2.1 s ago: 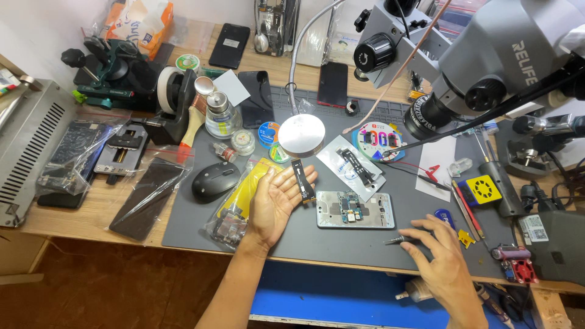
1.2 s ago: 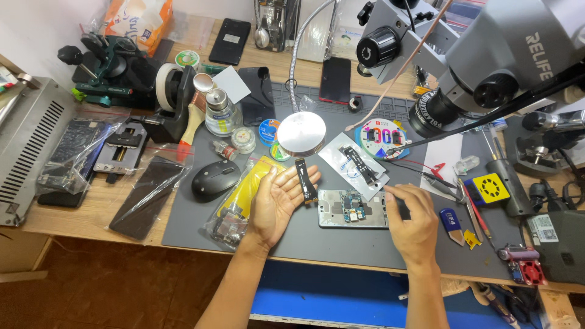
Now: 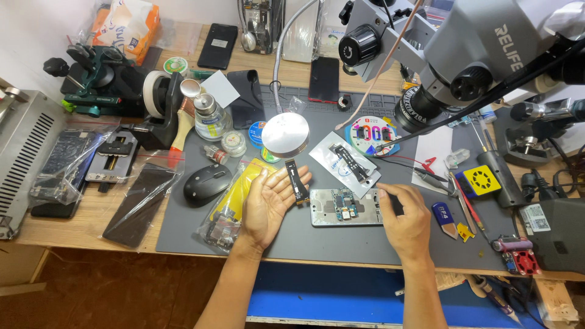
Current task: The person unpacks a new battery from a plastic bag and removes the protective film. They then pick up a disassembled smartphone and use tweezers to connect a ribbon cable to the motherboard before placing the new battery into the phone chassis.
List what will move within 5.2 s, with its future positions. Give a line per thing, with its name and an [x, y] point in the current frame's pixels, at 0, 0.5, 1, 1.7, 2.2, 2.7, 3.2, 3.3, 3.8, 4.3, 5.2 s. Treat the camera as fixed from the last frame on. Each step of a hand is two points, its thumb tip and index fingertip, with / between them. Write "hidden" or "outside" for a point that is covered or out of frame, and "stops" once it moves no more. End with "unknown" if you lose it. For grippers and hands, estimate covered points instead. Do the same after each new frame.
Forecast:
black flex ribbon cable: [296, 181] [296, 181] [297, 181] [297, 182] [297, 181] [304, 201] [315, 180] [316, 179] [321, 181] stops
white packet with replacement flex cable: [345, 164] [345, 164] [345, 164] [344, 162] [336, 150] [290, 180] [301, 184] stops
left hand: [265, 170]/[297, 163] [265, 170]/[297, 163] [265, 170]/[296, 163] [297, 182]/[296, 162] [296, 186]/[304, 172] [310, 183]/[301, 184] [303, 178]/[303, 183] [297, 174]/[302, 183] [291, 178]/[300, 182] [297, 177]/[301, 177] [296, 180]/[300, 178]
right hand: [382, 189]/[379, 186] [382, 189]/[379, 186] [382, 190]/[378, 186] [365, 175]/[380, 169] [359, 164]/[366, 161] [313, 195]/[314, 191] [315, 166]/[317, 164] [317, 166]/[318, 164] [323, 166]/[324, 168] stops

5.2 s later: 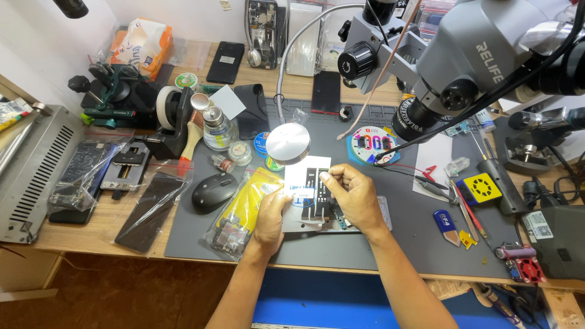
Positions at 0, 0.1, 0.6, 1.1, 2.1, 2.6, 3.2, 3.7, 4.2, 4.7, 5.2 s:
black flex ribbon cable: [323, 190] [323, 190] [322, 190] [323, 190] [321, 188] [314, 191] [295, 184] stops
white packet with replacement flex cable: [306, 194] [306, 194] [306, 194] [306, 194] [305, 194] [304, 194] [286, 184] stops
left hand: [298, 188]/[302, 186] [300, 187]/[303, 184] [300, 188]/[301, 186] [299, 188]/[300, 185] [295, 187]/[301, 187] [313, 191]/[309, 187] [296, 185]/[291, 185] [298, 186]/[293, 187] [296, 184]/[294, 186] [293, 184]/[290, 185] [290, 186]/[290, 183]
right hand: [325, 175]/[326, 178] [325, 175]/[326, 179] [325, 175]/[326, 178] [325, 174]/[325, 178] [323, 175]/[326, 181] [317, 178]/[326, 186] [308, 196]/[309, 187] [303, 202]/[305, 190] stops

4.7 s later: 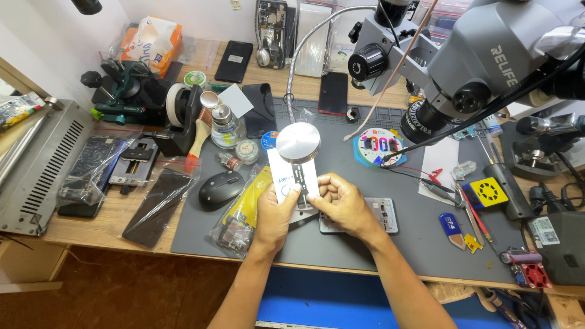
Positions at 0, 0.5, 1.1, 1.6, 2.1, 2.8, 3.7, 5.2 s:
black flex ribbon cable: [300, 184] [301, 183] [292, 183] [305, 173] [304, 184] [318, 201] [330, 194] [296, 187]
white packet with replacement flex cable: [293, 184] [295, 183] [307, 171] stops
left hand: [299, 183]/[296, 184] [296, 185]/[296, 182] [282, 189]/[286, 162] [297, 192]/[272, 157] [291, 184]/[290, 171] [301, 189]/[298, 175] [298, 187]/[285, 162] [298, 186]/[299, 172]
right hand: [310, 198]/[310, 186] [310, 199]/[311, 187] [326, 164]/[332, 151] [324, 176]/[318, 170] [325, 182]/[311, 178] [340, 202]/[327, 198] [337, 201]/[335, 192] [319, 196]/[319, 193]

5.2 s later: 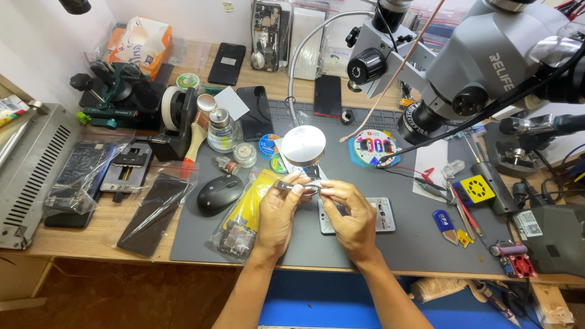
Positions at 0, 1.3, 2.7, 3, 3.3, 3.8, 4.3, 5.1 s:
black flex ribbon cable: [298, 187] [296, 189] [298, 191] [298, 191] [297, 191] [344, 198] [429, 157] [429, 157]
clear zip bag with small parts: [242, 218] [242, 218] [242, 218] [242, 218] [242, 218] [242, 218] [242, 218] [262, 204]
left hand: [300, 186]/[300, 172] [303, 190]/[302, 169] [300, 196]/[300, 169] [300, 197]/[300, 169] [299, 196]/[301, 169] [306, 195]/[308, 176] [316, 201]/[319, 200] [264, 229]/[243, 209]
right hand: [322, 195]/[322, 192] [319, 198]/[325, 192] [317, 200]/[326, 182] [318, 200]/[324, 184] [317, 201]/[324, 185] [358, 202]/[355, 195] [454, 167]/[462, 161] [408, 195]/[407, 192]

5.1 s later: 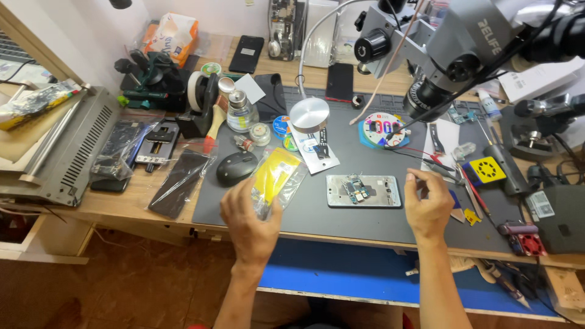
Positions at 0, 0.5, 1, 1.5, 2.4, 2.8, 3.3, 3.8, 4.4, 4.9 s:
clear zip bag with small parts: [274, 183] [273, 181] [272, 181] [266, 191] [295, 176] [295, 182] [297, 184] [278, 168] [268, 163] [292, 173]
yellow-backed phone screen: [275, 175] [275, 176] [273, 175] [271, 184] [296, 170] [304, 176] [313, 172] [360, 147] [348, 135] [340, 131]
left hand: [274, 198]/[255, 178] [277, 207]/[244, 181] [271, 206]/[241, 184] [254, 209]/[235, 195] [278, 191]/[280, 181] [290, 203]/[278, 183] [288, 204]/[277, 181] [275, 193]/[261, 173] [271, 192]/[249, 169] [276, 197]/[262, 172]
right hand: [413, 174]/[411, 170] [410, 178]/[406, 174] [408, 179]/[403, 175] [386, 174]/[382, 169] [342, 134]/[326, 140] [331, 150]/[331, 160] [344, 149]/[338, 157] [393, 152]/[396, 142] [353, 156]/[366, 141] [346, 151]/[349, 139]

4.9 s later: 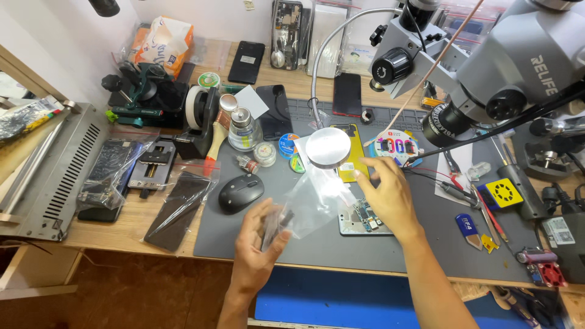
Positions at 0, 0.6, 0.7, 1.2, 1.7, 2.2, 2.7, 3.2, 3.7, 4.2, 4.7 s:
clear zip bag with small parts: [304, 207] [310, 197] [310, 196] [305, 217] [282, 221] [296, 218] stops
silver phone chassis: [373, 218] [373, 218] [373, 218] [373, 218] [373, 218] [373, 218] [374, 218] [373, 219] [345, 211] [346, 212] [356, 200]
phone motherboard: [368, 217] [368, 217] [368, 217] [368, 217] [368, 217] [368, 217] [368, 217] [370, 214] [401, 204] [386, 207] [390, 207]
left hand: [287, 233]/[269, 201] [269, 219]/[285, 205] [271, 216]/[285, 205] [246, 212]/[248, 195] [231, 211]/[224, 188] [228, 202]/[224, 185] [353, 241]/[345, 198] [354, 240]/[347, 193] [338, 224]/[308, 176] [353, 209]/[328, 179] [331, 186]/[332, 170]
right hand: [358, 175]/[361, 162] [355, 179]/[357, 175] [356, 181]/[359, 179] [354, 213]/[352, 211] [362, 221]/[364, 195] [382, 226]/[383, 209] [368, 228]/[386, 210] [375, 224]/[381, 217] [406, 214]/[413, 207] [398, 213]/[405, 200] [373, 223]/[369, 223]

